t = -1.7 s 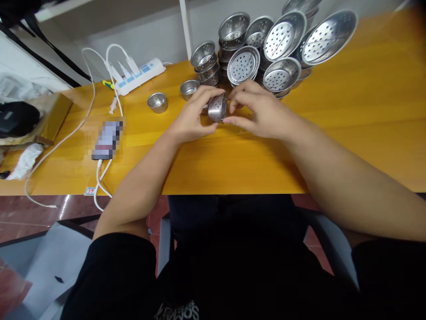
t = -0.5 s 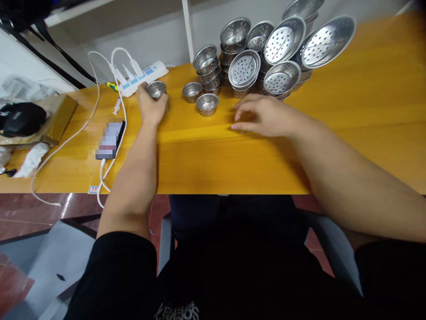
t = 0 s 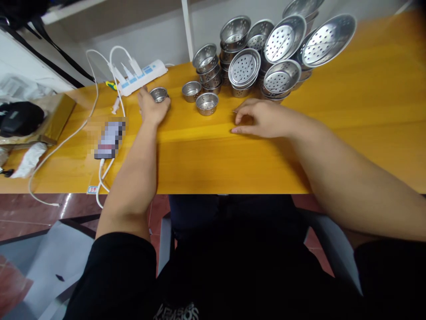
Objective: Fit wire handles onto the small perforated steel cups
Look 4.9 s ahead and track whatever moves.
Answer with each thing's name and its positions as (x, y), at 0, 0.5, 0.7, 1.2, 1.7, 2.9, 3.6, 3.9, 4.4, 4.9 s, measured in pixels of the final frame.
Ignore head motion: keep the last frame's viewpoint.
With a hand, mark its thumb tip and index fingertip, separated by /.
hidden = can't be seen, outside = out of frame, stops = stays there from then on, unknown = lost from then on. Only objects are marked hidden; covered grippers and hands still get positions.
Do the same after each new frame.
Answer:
small perforated steel cup: (207, 104) (207, 105) (213, 116) (216, 116) (215, 117) (155, 88) stops
small perforated steel cup: (192, 91) (192, 91) (192, 91) (192, 91) (192, 91) (192, 91) (192, 91) (192, 94) (198, 101) (217, 108)
left hand: (170, 91)/(164, 83) (211, 123)/(204, 114) (219, 131)/(214, 104) (222, 135)/(221, 107) (221, 138)/(221, 109) (203, 133)/(195, 98) (184, 97)/(173, 74) (199, 115)/(196, 98) (209, 117)/(198, 84) (225, 127)/(223, 97)
right hand: (230, 133)/(237, 128) (227, 129)/(231, 124) (223, 128)/(218, 118) (220, 141)/(222, 134) (219, 132)/(221, 127) (228, 131)/(231, 128) (229, 133)/(233, 128) (228, 134)/(231, 128) (222, 127)/(222, 118) (218, 123)/(219, 123)

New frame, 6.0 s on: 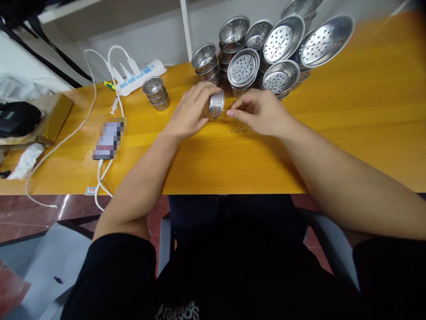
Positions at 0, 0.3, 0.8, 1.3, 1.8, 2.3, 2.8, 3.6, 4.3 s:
small perforated steel cup: (216, 104) (187, 85) (147, 77) (150, 80) stops
small perforated steel cup: (244, 68) (244, 68) (244, 68) (244, 68) (244, 68) (241, 69) (239, 69) (214, 100) (213, 101)
thin curved wire handle: (225, 111) (224, 114) (225, 124) (226, 130) (227, 130) (227, 130) (227, 130) hidden hidden
left hand: (212, 118)/(220, 92) (192, 100)/(183, 64) (153, 83)/(138, 75) (158, 85)/(162, 78) (202, 101)/(189, 68) (202, 107)/(194, 80) (202, 109)/(195, 84) (214, 127)/(209, 99) (217, 135)/(215, 82)
right hand: (221, 115)/(229, 117) (222, 119)/(228, 118) (223, 129)/(229, 125) (228, 125)/(227, 119) (225, 113)/(230, 83) (224, 110)/(228, 88) (225, 108)/(229, 88) (215, 137)/(215, 119) (216, 133)/(213, 119)

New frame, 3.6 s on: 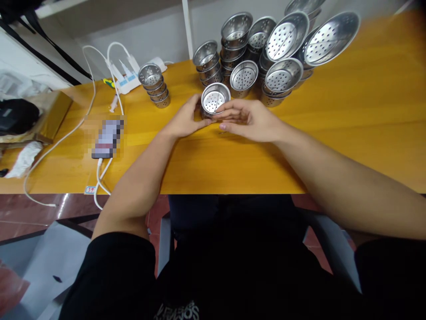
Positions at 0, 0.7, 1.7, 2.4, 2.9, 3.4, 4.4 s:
small perforated steel cup: (216, 99) (214, 100) (216, 109) (170, 70) (145, 69) (147, 70) (137, 72)
left hand: (214, 125)/(210, 97) (218, 134)/(216, 80) (224, 131)/(223, 97) (203, 108)/(201, 59) (173, 76)/(165, 75) (170, 85)/(157, 70) (217, 125)/(207, 87)
right hand: (216, 136)/(216, 118) (218, 131)/(214, 118) (217, 127)/(218, 113) (226, 120)/(230, 115) (221, 130)/(231, 124) (222, 132)/(231, 125) (233, 127)/(228, 126)

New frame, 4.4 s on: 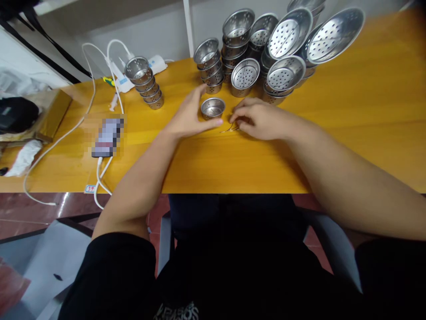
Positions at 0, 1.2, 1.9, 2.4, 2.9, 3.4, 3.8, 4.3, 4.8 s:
small perforated steel cup: (213, 109) (216, 115) (217, 117) (187, 98) stops
small perforated steel cup: (246, 74) (246, 74) (246, 74) (246, 74) (246, 74) (243, 81) (241, 86) (239, 91) (219, 100)
left hand: (218, 124)/(208, 86) (215, 133)/(220, 108) (220, 136)/(219, 109) (194, 109)/(185, 83) (191, 111)/(180, 88) (197, 104)/(186, 79) (202, 105)/(192, 80) (201, 106)/(193, 79) (221, 124)/(218, 81)
right hand: (234, 125)/(228, 125) (221, 130)/(223, 124) (220, 134)/(230, 127) (224, 134)/(232, 127) (226, 116)/(227, 95) (229, 112)/(230, 99) (231, 112)/(233, 94) (233, 100)/(228, 102) (219, 121)/(212, 117)

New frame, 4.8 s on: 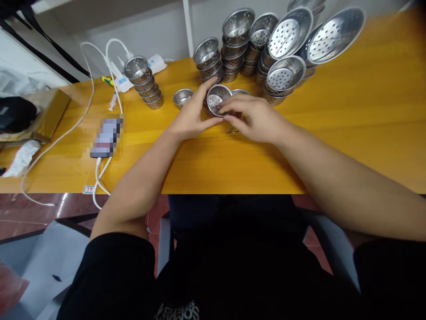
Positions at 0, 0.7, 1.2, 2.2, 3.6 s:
small perforated steel cup: (218, 100) (219, 103) (220, 101) (180, 87) (180, 92)
left hand: (221, 125)/(218, 81) (220, 118)/(228, 88) (218, 119)/(227, 87) (192, 95)/(183, 69) (212, 112)/(207, 79)
right hand: (219, 121)/(212, 117) (221, 111)/(231, 115) (222, 111)/(231, 113) (224, 137)/(229, 132) (228, 107)/(228, 101)

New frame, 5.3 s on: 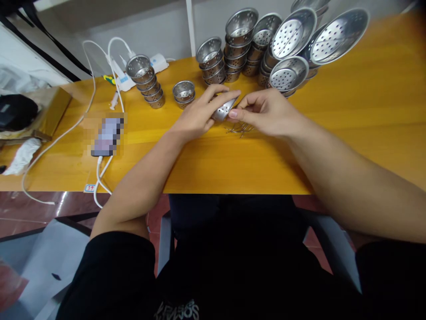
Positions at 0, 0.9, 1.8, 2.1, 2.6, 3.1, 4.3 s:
small perforated steel cup: (224, 108) (180, 80) (182, 85) stops
small perforated steel cup: (289, 74) (289, 74) (289, 74) (289, 74) (284, 72) (285, 68) (223, 99)
left hand: (218, 118)/(237, 95) (190, 85)/(172, 59) (194, 89)/(180, 78) (195, 89)/(179, 76) (195, 93)/(185, 60) (201, 93)/(196, 58) (228, 121)/(232, 82)

